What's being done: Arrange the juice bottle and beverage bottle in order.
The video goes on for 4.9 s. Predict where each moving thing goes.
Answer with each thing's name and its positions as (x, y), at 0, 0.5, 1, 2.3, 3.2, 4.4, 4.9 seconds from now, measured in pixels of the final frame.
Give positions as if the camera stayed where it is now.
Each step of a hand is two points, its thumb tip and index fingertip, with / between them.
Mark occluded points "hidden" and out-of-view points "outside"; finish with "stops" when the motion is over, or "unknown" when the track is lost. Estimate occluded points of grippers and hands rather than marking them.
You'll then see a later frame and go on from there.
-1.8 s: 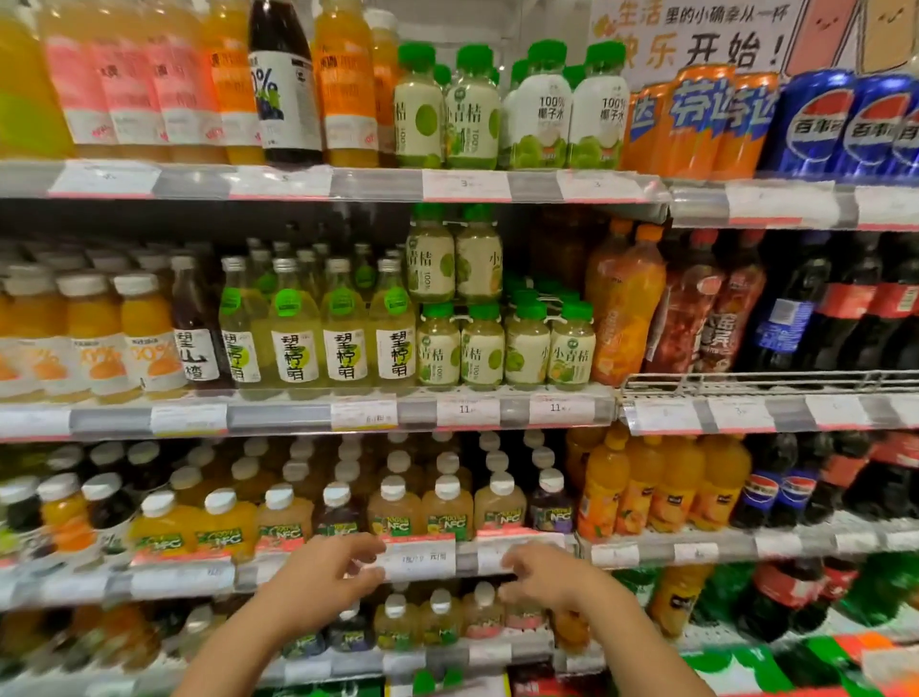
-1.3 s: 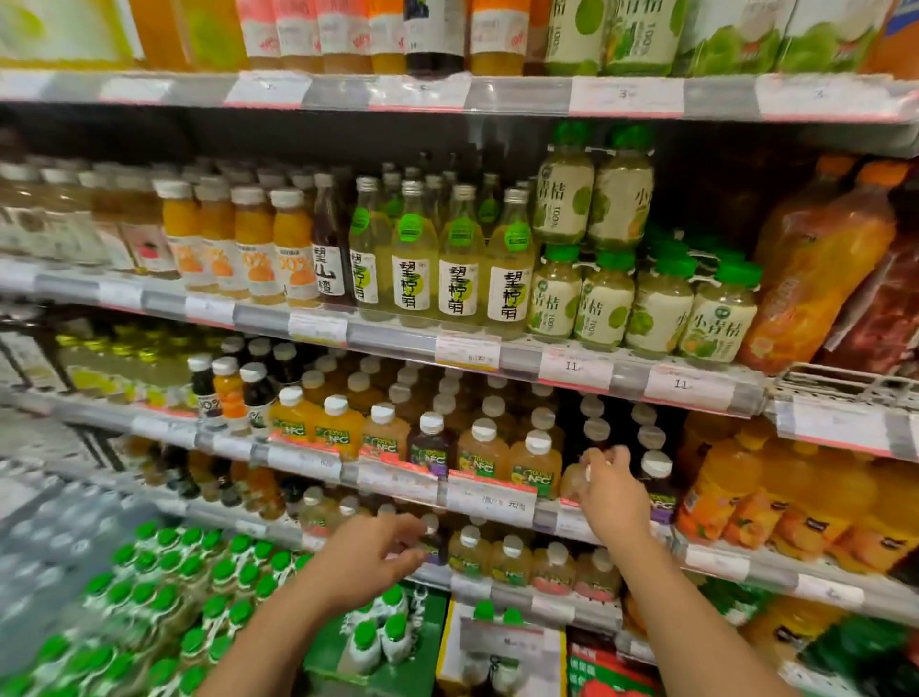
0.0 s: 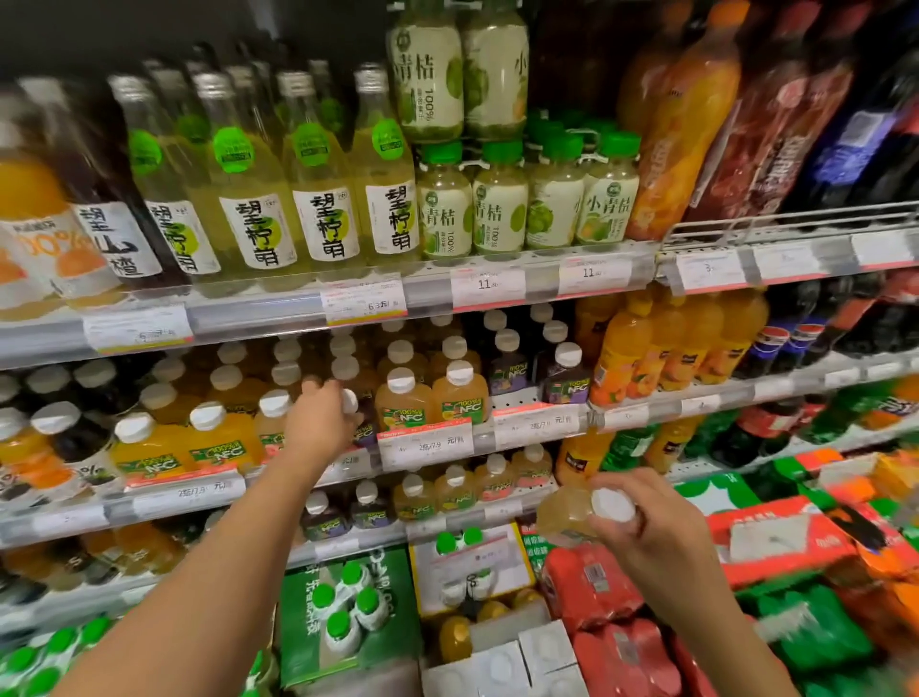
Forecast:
peach NFC juice bottle: (580, 514) (510, 506) (387, 492) (340, 420) stops
dark purple NFC juice bottle: (353, 423) (321, 489) (322, 525) (313, 541) (316, 540) (402, 534) (461, 467)
left hand: (359, 416)/(338, 395) (335, 487)/(308, 463) (337, 532)/(329, 493) (332, 547)/(317, 533) (334, 534)/(323, 488) (417, 537)/(400, 516) (475, 448)/(456, 442)
right hand: (588, 526)/(590, 489) (516, 509)/(514, 484) (383, 475)/(387, 442) (325, 406)/(341, 386) (398, 400)/(403, 375) (450, 386)/(461, 360) (474, 465)/(463, 419)

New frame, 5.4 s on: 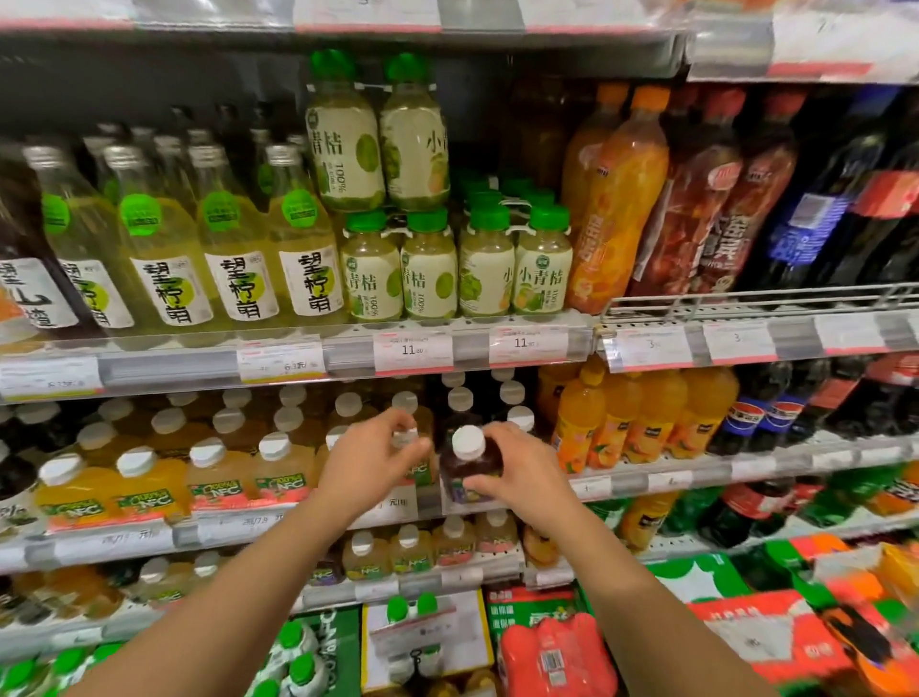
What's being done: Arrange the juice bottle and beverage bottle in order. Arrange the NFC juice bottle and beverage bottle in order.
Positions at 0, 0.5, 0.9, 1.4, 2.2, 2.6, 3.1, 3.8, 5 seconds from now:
dark purple NFC juice bottle: (470, 464) (462, 443) (464, 445) (474, 445) (474, 452) (467, 449) stops
left hand: (430, 439)/(417, 428) (411, 432)/(411, 414) (409, 432)/(406, 419) (474, 432)/(465, 409) (462, 437)/(456, 426) (478, 445)/(482, 408) (383, 472)/(394, 411) (37, 175)/outside (39, 193)/(18, 75)
right hand: (464, 480)/(477, 433) (457, 449)/(467, 402) (467, 452)/(479, 423) (521, 424)/(521, 408) (525, 428)/(520, 411) (510, 434)/(496, 406) (457, 402)/(456, 366) outside unknown

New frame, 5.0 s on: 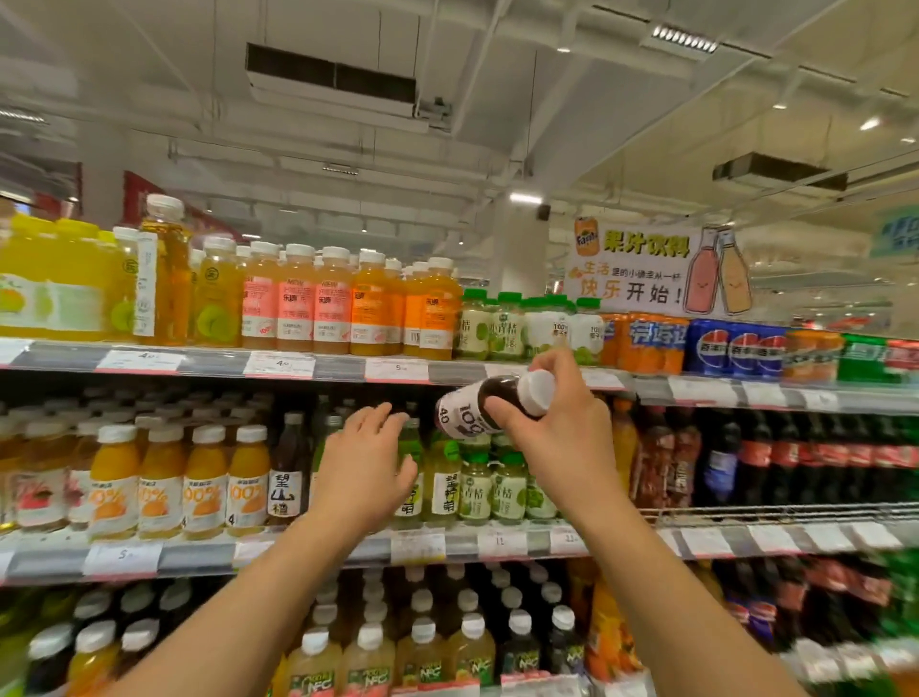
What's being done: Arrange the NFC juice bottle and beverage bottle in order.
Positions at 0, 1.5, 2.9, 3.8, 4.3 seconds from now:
dark 100% juice bottle with white label: (488, 404) outside (84, 686) stops
orange juice bottle with orange label: (92, 660) (80, 685) outside outside outside
dark 100% juice bottle with white label: (138, 654) (138, 654) (138, 654) (99, 682) (102, 680)
left hand: (413, 450)/(405, 406) (81, 672)/(103, 622) outside outside outside
right hand: (487, 399)/(529, 379) (240, 666)/(270, 650) (57, 664)/(96, 634) (92, 619)/(135, 625) (122, 652)/(137, 637)

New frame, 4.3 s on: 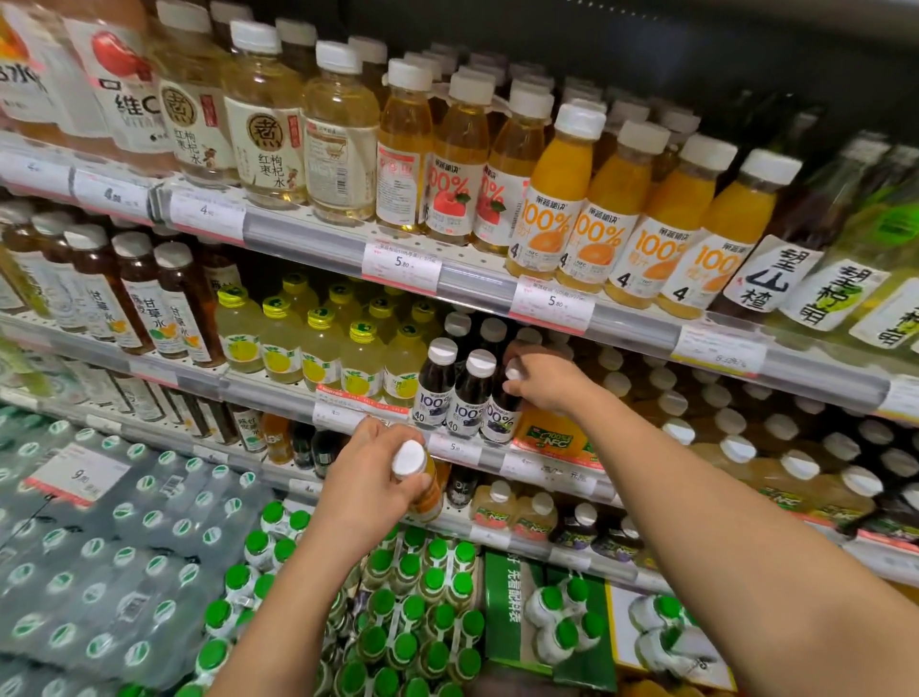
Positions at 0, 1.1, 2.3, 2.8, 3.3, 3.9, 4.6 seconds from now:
orange juice bottle with orange label: (418, 483) (756, 463) outside outside outside stops
left hand: (430, 473)/(426, 440) outside/(893, 363) outside outside outside outside outside
right hand: (505, 382)/(514, 372) (818, 488)/(834, 426) outside outside outside outside outside

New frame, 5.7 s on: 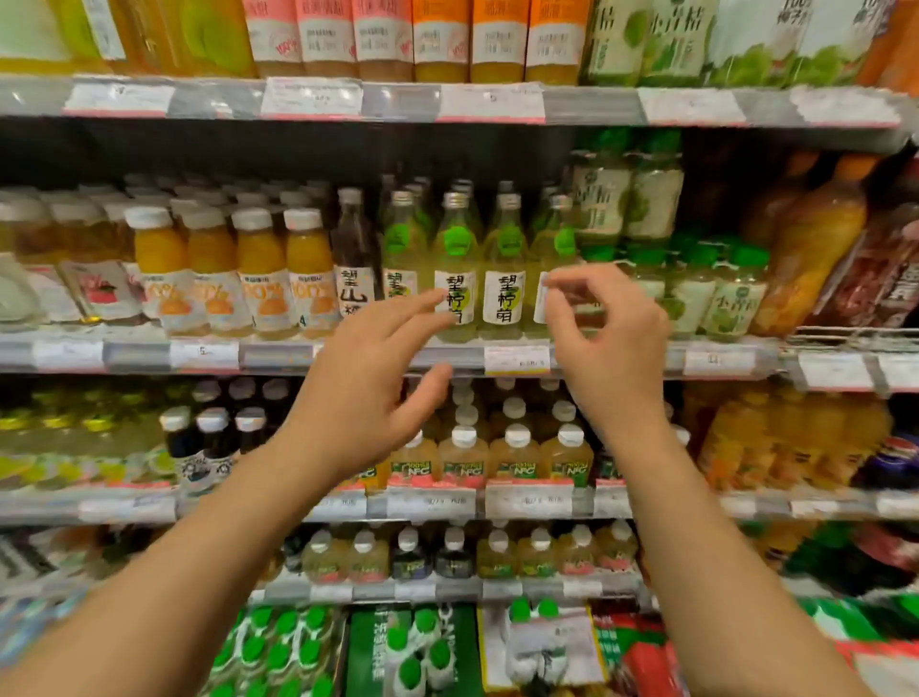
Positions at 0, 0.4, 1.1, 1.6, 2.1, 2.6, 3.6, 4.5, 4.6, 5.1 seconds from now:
peach NFC juice bottle: (577, 550) (577, 550) (577, 550) (577, 550) (571, 549) (583, 566) (457, 568) (451, 556) stops
dark purple NFC juice bottle: (454, 553) (454, 553) (454, 553) (454, 553) (454, 553) (455, 555) (396, 609) (406, 636) (418, 629) (505, 608)
left hand: (447, 365)/(452, 317) (387, 495)/(386, 459) (437, 563)/(446, 515) (450, 565)/(446, 497) (455, 583)/(458, 547) (447, 582)/(452, 546) (395, 623)/(395, 591) (412, 653)/(411, 622) (425, 644)/(421, 613) (515, 619)/(510, 585)
right hand: (557, 290)/(549, 283) (499, 500)/(504, 465) (526, 618)/(529, 570) (574, 574)/(580, 543) (573, 552)/(583, 559) (611, 587)/(598, 552) (477, 569)/(464, 548) (465, 568)/(459, 536) (469, 593)/(464, 572) (497, 645)/(501, 603)

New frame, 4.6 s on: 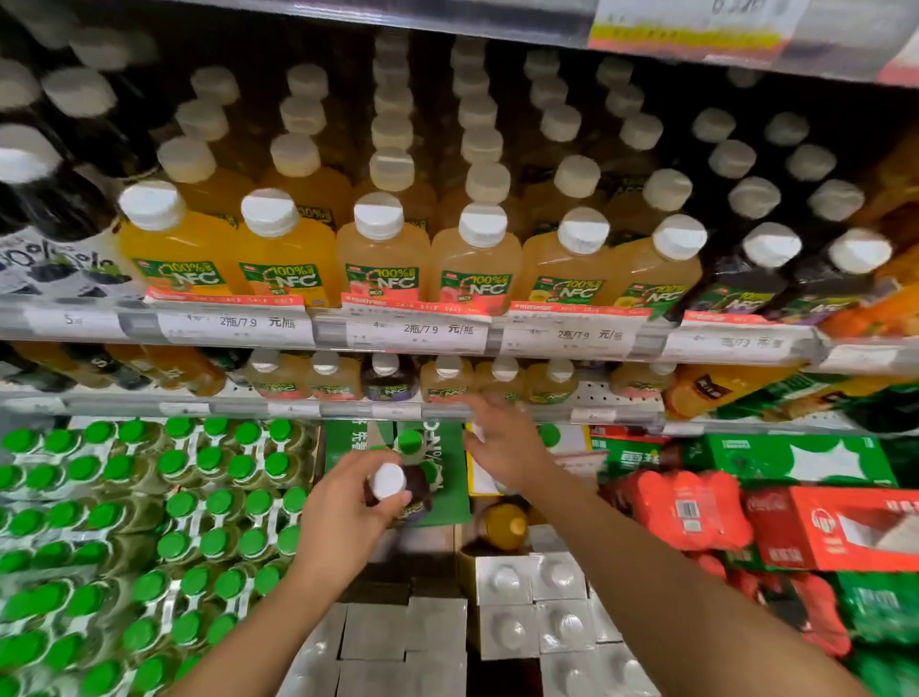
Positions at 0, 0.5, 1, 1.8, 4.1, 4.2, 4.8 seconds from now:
dark purple NFC juice bottle: (399, 487) (515, 465) (614, 380) (602, 381) stops
dark purple NFC juice bottle: (389, 377) (389, 377) (389, 377) (388, 375) (400, 475) stops
left hand: (408, 500)/(403, 466) (529, 479)/(526, 440) (474, 473)/(478, 452) (410, 420)/(408, 392) (393, 481)/(389, 453) stops
right hand: (467, 435)/(461, 406) (501, 500)/(507, 447) (607, 397)/(621, 383) (606, 394)/(611, 374) unknown

